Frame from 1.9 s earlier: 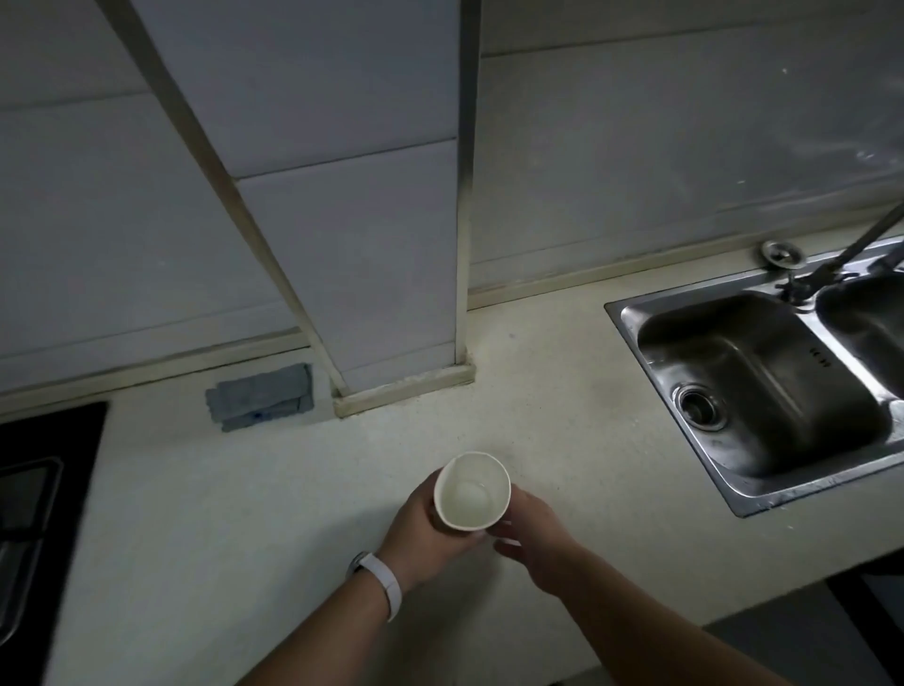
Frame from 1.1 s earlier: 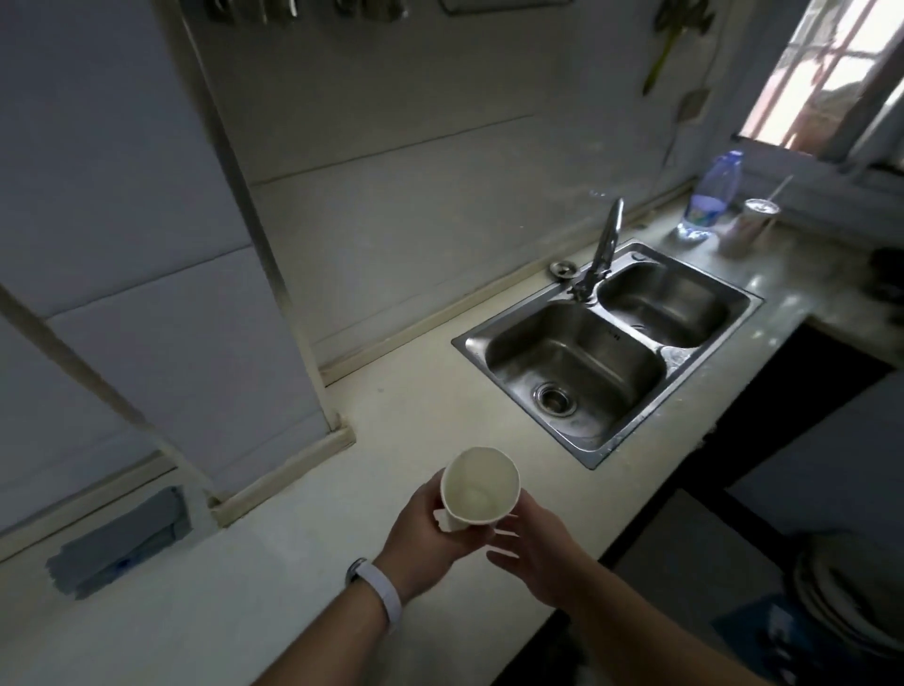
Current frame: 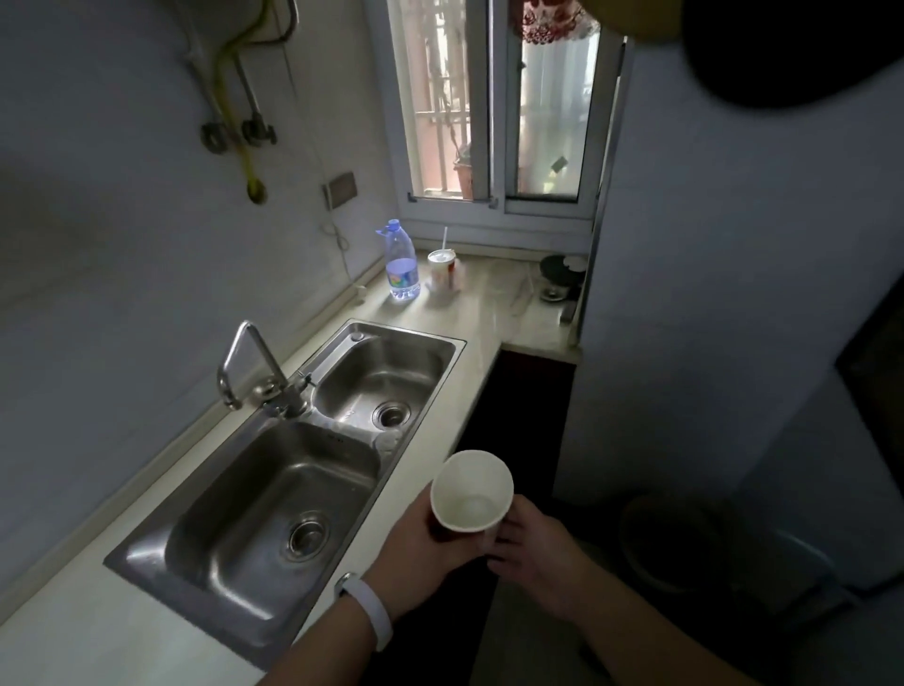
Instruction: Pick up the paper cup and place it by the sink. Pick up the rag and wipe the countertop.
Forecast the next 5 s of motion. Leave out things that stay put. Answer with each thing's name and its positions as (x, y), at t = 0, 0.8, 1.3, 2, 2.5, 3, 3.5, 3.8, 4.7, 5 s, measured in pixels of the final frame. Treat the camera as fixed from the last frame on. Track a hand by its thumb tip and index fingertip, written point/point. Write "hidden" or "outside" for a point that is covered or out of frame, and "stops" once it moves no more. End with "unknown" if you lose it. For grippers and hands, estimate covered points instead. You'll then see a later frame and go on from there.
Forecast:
paper cup: (470, 494) (456, 344) (435, 282) (434, 290) (430, 294) (431, 294) (431, 294) (431, 294) hidden hidden
left hand: (493, 544)/(471, 488) (461, 353)/(454, 337) (443, 292)/(433, 278) (444, 295)/(432, 284) (442, 296)/(426, 291) (426, 311)/(406, 311) (378, 373)/(359, 391) (365, 429)/(334, 457) outside outside
right hand: (502, 497)/(478, 512) (475, 346)/(464, 362) (449, 285)/(444, 295) (445, 285)/(441, 291) (442, 290)/(444, 290) (443, 304)/(443, 307) (398, 357)/(399, 365) (387, 398)/(385, 405) outside outside

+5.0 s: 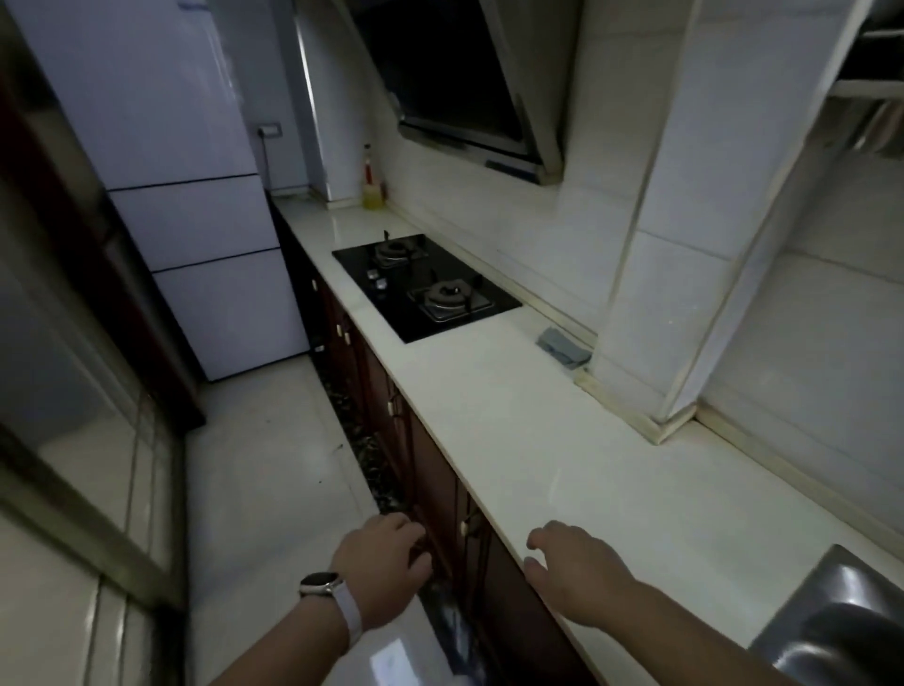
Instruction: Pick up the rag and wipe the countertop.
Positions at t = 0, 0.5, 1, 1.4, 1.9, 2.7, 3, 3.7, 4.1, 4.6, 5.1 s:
gray-blue rag: (564, 348) (564, 348) (564, 348) (564, 348) (564, 348) (566, 344) (564, 352) (508, 378) (493, 392) (496, 420) (556, 489)
left hand: (431, 549)/(425, 530) (428, 415)/(425, 407) (454, 358)/(452, 360) (480, 335)/(481, 350) (503, 319)/(501, 332) (559, 333)/(572, 329) (557, 342)/(570, 335) (499, 369)/(515, 362) (486, 379)/(502, 377) (490, 403)/(509, 399) (550, 472)/(567, 470)
right hand: (526, 553)/(527, 540) (484, 429)/(488, 430) (500, 378)/(506, 382) (515, 358)/(525, 366) (518, 330)/(532, 336) (558, 335)/(576, 332) (557, 344)/(573, 338) (498, 368)/(518, 361) (480, 382)/(503, 376) (476, 417)/(493, 424) (538, 492)/(560, 492)

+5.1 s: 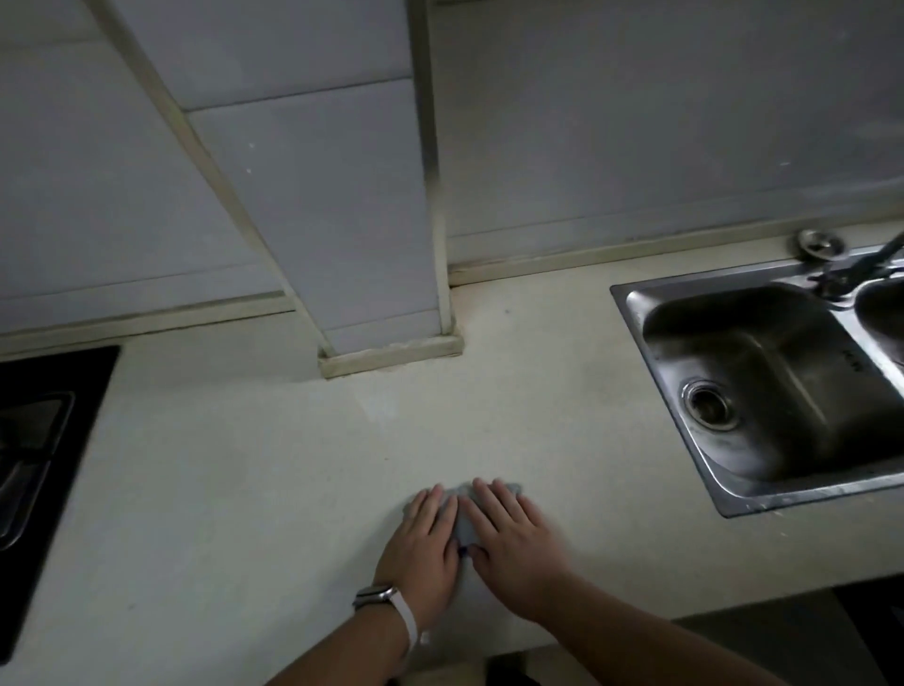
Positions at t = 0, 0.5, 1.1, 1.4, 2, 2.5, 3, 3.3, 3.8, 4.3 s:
gray-blue rag: (463, 515) (541, 485) (518, 407) (498, 390) (430, 393) (354, 407) (340, 434) (346, 479) (369, 537) (395, 559)
left hand: (458, 530)/(455, 492) (539, 492)/(535, 449) (513, 416)/(509, 380) (490, 397)/(489, 362) (416, 399)/(417, 364) (338, 415)/(340, 379) (322, 445)/(324, 408) (329, 491)/(328, 450) (351, 575)/(349, 535) (381, 610)/(376, 563)
right hand: (471, 560)/(474, 517) (550, 519)/(549, 476) (524, 421)/(520, 381) (502, 401)/(499, 363) (427, 405)/(426, 367) (349, 419)/(350, 381) (333, 449)/(332, 410) (338, 498)/(337, 452) (360, 566)/(362, 510) (395, 605)/(401, 553)

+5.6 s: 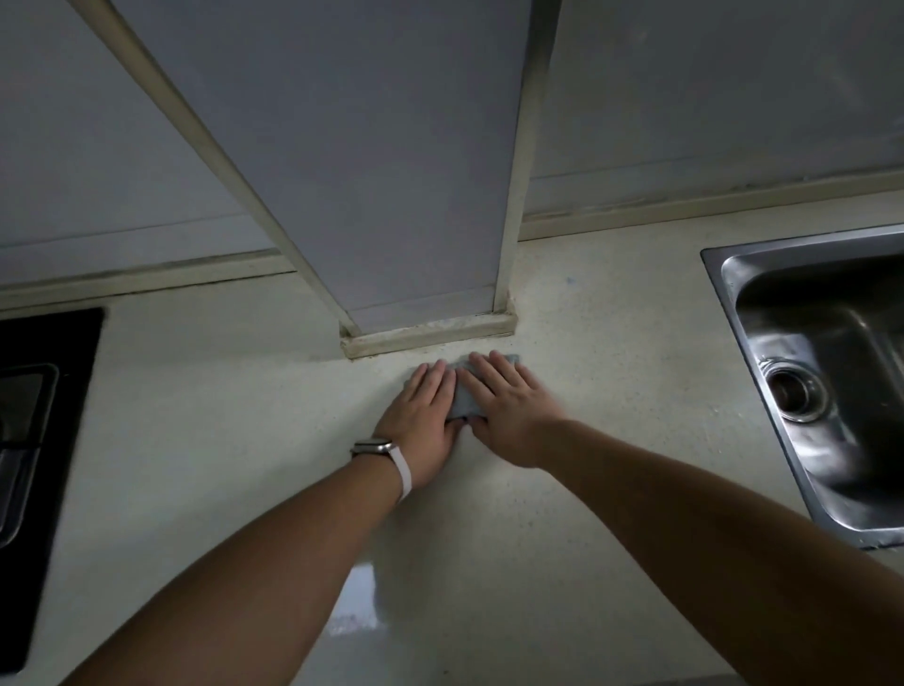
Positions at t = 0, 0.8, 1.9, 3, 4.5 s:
gray-blue rag: (463, 390) (501, 412) (590, 460) (565, 361) (205, 401)
left hand: (462, 410)/(450, 359) (496, 431)/(487, 380) (577, 483)/(570, 433) (542, 363)/(525, 332) (157, 381)/(164, 383)
right hand: (465, 412)/(459, 362) (508, 432)/(500, 384) (598, 486)/(587, 431) (599, 362)/(588, 332) (244, 386)/(240, 377)

